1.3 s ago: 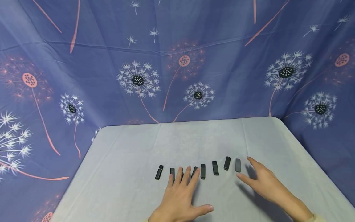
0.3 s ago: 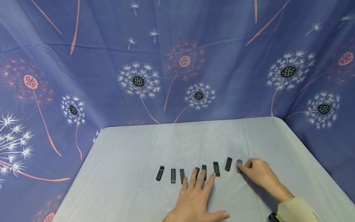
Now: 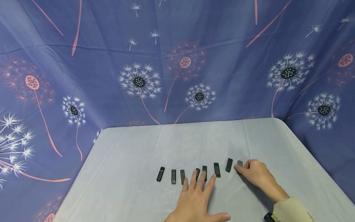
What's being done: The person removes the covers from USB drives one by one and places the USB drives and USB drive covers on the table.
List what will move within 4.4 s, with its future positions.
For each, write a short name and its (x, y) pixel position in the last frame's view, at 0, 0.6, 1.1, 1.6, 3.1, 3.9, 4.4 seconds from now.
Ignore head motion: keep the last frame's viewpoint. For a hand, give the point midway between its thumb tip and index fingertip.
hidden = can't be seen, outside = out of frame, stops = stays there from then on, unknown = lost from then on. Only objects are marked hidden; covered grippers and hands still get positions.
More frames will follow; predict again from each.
gray USB drive: (240, 166) (241, 164) (243, 162) (243, 165) (221, 166) (210, 173) (210, 178)
gray USB cap: (240, 162) (238, 160) (239, 158) (239, 160) (217, 162) (205, 169) (204, 175)
left hand: (226, 194) (223, 194) (223, 195) (216, 189) (198, 176) (204, 170) (209, 177)
right hand: (246, 172) (248, 170) (248, 165) (247, 168) (225, 170) (213, 177) (212, 182)

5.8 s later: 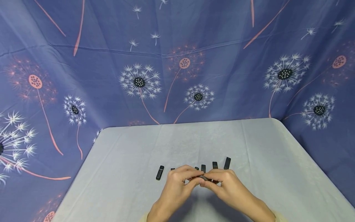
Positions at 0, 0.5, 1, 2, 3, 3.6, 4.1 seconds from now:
gray USB drive: (207, 179) (206, 180) (206, 180) (205, 180) (218, 177) (222, 167) (227, 153)
gray USB cap: (202, 176) (202, 177) (201, 178) (200, 178) (178, 162) (186, 157) (192, 150)
left hand: (209, 180) (207, 180) (206, 180) (205, 180) (183, 164) (191, 155) (196, 150)
right hand: (203, 184) (204, 185) (204, 186) (203, 186) (219, 183) (225, 170) (231, 154)

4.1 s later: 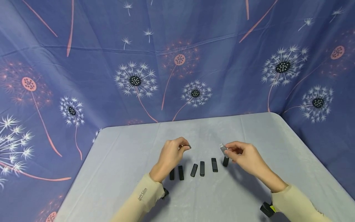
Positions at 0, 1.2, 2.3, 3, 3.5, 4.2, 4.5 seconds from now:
gray USB drive: (224, 150) (222, 123) (218, 132) (229, 133) stops
gray USB cap: (189, 147) (197, 127) (209, 131) (223, 134) (224, 131) stops
left hand: (193, 147) (202, 126) (214, 129) (228, 134) (229, 131) stops
right hand: (228, 151) (227, 122) (223, 131) (234, 134) stops

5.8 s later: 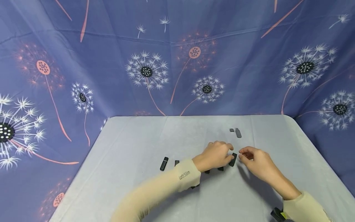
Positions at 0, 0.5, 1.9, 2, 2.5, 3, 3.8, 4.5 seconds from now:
black USB drive: (233, 160) (233, 160) (233, 160) (233, 160) (233, 160) (232, 161) (235, 161) (225, 165)
black USB cap: (235, 155) (235, 155) (235, 155) (235, 155) (235, 155) (234, 154) (229, 158) (219, 163)
left hand: (238, 154) (230, 154) (204, 170) (204, 170) (204, 175) (205, 178) (200, 174) (195, 172)
right hand: (243, 155) (245, 161) (244, 163) (243, 163) (242, 162) (238, 162) (237, 162) (228, 169)

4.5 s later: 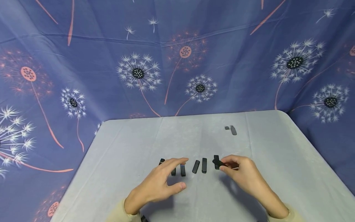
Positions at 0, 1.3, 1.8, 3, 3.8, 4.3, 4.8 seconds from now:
black USB drive: (221, 164) (202, 164) (203, 167) (201, 173) stops
black USB cap: (215, 162) (194, 162) (194, 165) (192, 168) (194, 169) stops
left hand: (191, 172) (205, 164) (204, 169) (201, 173) (202, 174) stops
right hand: (224, 167) (202, 167) (202, 170) (201, 180) stops

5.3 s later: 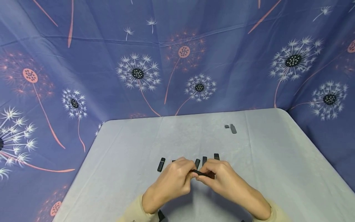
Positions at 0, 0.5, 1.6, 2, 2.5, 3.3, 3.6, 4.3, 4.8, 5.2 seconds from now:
black USB drive: (203, 174) (204, 175) (202, 176) (202, 177) (202, 179) (217, 167) (220, 161) (232, 141) (237, 121) (232, 114)
black USB cap: (194, 171) (195, 171) (196, 174) (196, 174) (196, 175) (183, 161) (180, 155) (193, 151) (197, 139) (200, 129)
left hand: (201, 176) (200, 178) (196, 181) (196, 182) (196, 183) (187, 163) (187, 154) (198, 152) (202, 140) (205, 130)
right hand: (202, 182) (205, 183) (204, 185) (205, 186) (205, 187) (219, 173) (224, 165) (236, 142) (240, 121) (235, 113)

